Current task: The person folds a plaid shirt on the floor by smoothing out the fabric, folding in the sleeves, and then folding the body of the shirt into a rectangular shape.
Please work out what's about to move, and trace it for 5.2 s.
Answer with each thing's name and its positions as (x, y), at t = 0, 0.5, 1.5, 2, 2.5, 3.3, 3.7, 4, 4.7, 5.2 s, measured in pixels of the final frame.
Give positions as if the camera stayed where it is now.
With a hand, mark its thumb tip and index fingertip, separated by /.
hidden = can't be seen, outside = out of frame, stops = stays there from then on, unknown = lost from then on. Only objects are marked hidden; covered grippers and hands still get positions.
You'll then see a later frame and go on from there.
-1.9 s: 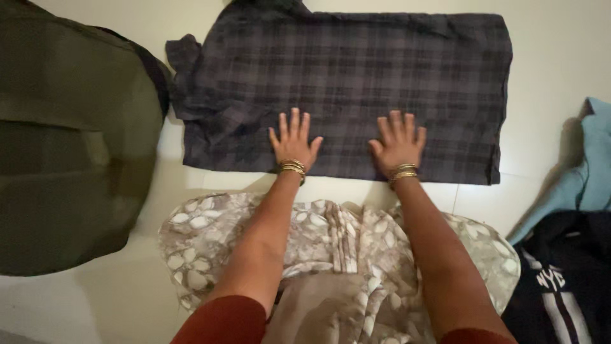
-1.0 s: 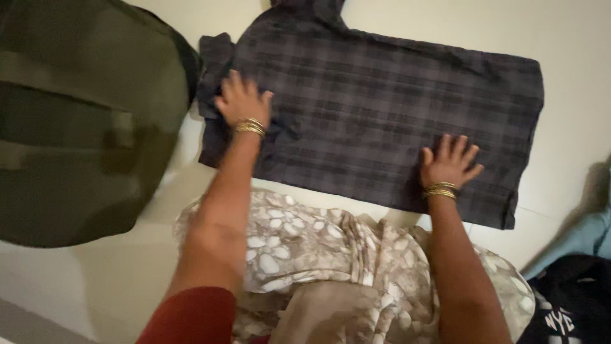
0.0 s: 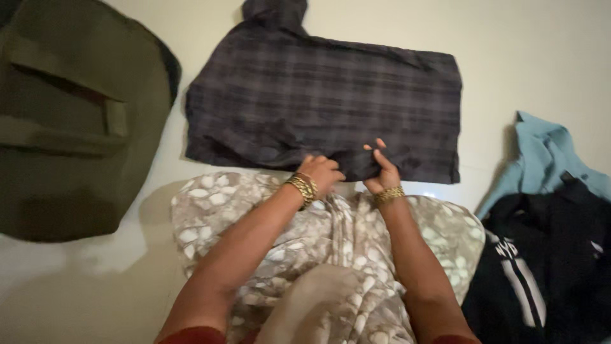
dark plaid shirt: (325, 105) (328, 102) (312, 100) (306, 101) (323, 97) (329, 100) (327, 99) (327, 98) (318, 99) (318, 99)
left hand: (335, 188)/(342, 176) (346, 168)/(341, 137) (308, 130)/(302, 100) (281, 141)/(284, 143) (292, 116)/(294, 122) (228, 120)/(230, 127) (221, 119)/(223, 129) (219, 120)/(221, 131) (212, 127)/(216, 138) (221, 131)/(216, 138)
right hand: (381, 149)/(376, 138) (332, 170)/(333, 158) (409, 89)/(416, 92) unknown

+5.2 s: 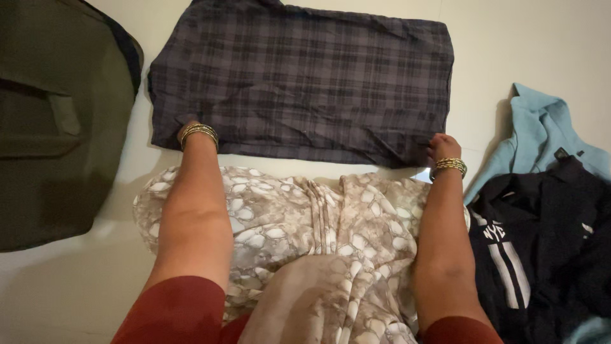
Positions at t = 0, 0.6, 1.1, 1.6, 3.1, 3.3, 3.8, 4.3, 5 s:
dark plaid shirt: (301, 86) (298, 88) (298, 79) (310, 82) (292, 63) (293, 71) stops
left hand: (201, 119)/(197, 126) (276, 99)/(284, 79) (269, 101)/(268, 91) (284, 93)/(275, 82) (243, 142)/(247, 132) (224, 139)/(217, 126) (169, 129)/(152, 115) (293, 114)/(295, 78) (275, 96)/(267, 67)
right hand: (434, 139)/(430, 136) (422, 141)/(424, 129) (435, 130)/(431, 124) (427, 123)/(439, 119) (303, 123)/(300, 101) (301, 122)/(298, 101) (299, 122)/(297, 101) (301, 124)/(299, 104) (298, 125)/(299, 106)

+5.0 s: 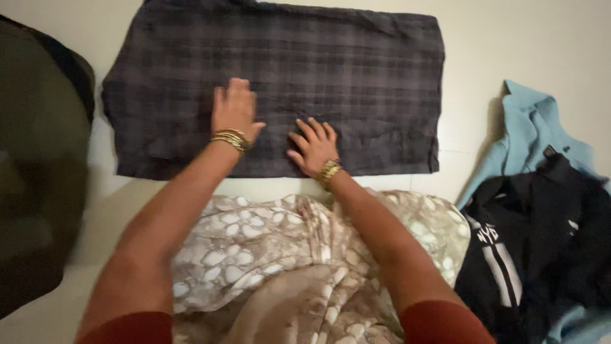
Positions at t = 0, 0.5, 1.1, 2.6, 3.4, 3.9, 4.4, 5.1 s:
left hand: (262, 125)/(251, 92) (295, 135)/(284, 108) (234, 119)/(212, 107) (238, 120)/(221, 93) (216, 113)/(193, 86) (166, 149)/(152, 112) (124, 153)/(123, 150) (125, 117)/(112, 127)
right hand: (290, 156)/(290, 134) (332, 146)/(339, 120) (424, 134)/(435, 129) (335, 143)/(341, 121) stops

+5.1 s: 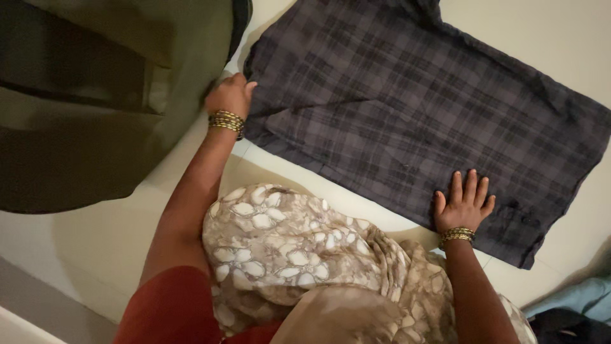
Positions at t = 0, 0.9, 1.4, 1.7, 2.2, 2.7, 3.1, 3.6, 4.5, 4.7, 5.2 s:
dark plaid shirt: (415, 115) (413, 111) (413, 111) (413, 111) (413, 111) (413, 111) (413, 111) (413, 111) (434, 155) (436, 161) (441, 165)
left hand: (255, 83)/(241, 87) (358, 166)/(372, 134) (315, 99)/(304, 58) (389, 134)/(399, 92) (363, 17)/outside unknown
right hand: (439, 191)/(457, 173) (440, 192)/(460, 173) (440, 193)/(460, 175) (433, 161)/(440, 154) (534, 104)/(566, 86) (530, 132)/(563, 116) (425, 176)/(450, 155) (438, 191)/(467, 175) (502, 259)/(538, 256) (499, 264)/(531, 265) (418, 225)/(438, 203)

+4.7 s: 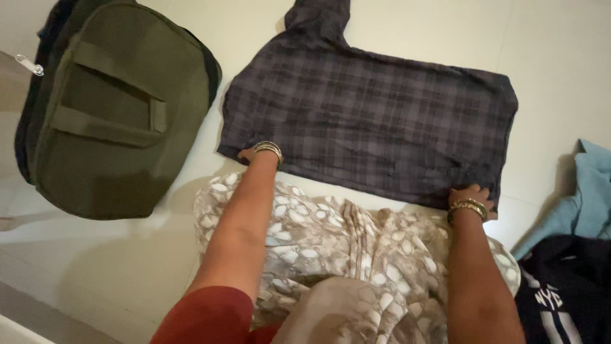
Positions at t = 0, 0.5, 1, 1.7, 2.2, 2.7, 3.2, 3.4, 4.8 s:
dark plaid shirt: (367, 122) (367, 120) (366, 113) (344, 107) (333, 101) (329, 98) (325, 90) (325, 90) hidden
left hand: (280, 161)/(268, 157) (302, 142)/(283, 130) (226, 138)/(219, 122) (225, 134)/(225, 130) (228, 133)/(227, 119) (223, 126)/(224, 125) (252, 122)/(257, 109) (254, 147)/(259, 124) unknown
right hand: (450, 189)/(476, 183) (369, 171)/(379, 151) (374, 167)/(389, 144) (363, 180)/(378, 156) (360, 178)/(375, 154) (359, 176)/(375, 152) (313, 147)/(319, 130) (309, 143)/(314, 122) (371, 138)/(370, 107)

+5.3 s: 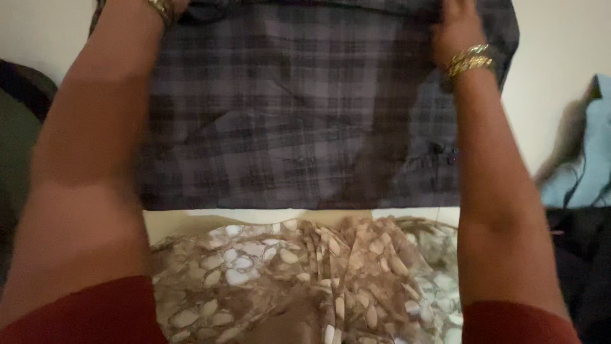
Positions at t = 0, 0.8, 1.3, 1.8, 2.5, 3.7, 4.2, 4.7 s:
dark plaid shirt: (305, 86) (276, 138) (297, 168) (286, 154) (289, 147) (280, 141) (285, 134) (284, 140)
right hand: (432, 27)/outside (485, 74)/(481, 70) (456, 149)/(454, 144) (440, 128)/(435, 129) (247, 125)/(247, 99) (440, 105)/(474, 83) (300, 173)/(304, 144) (304, 178)/(308, 150)

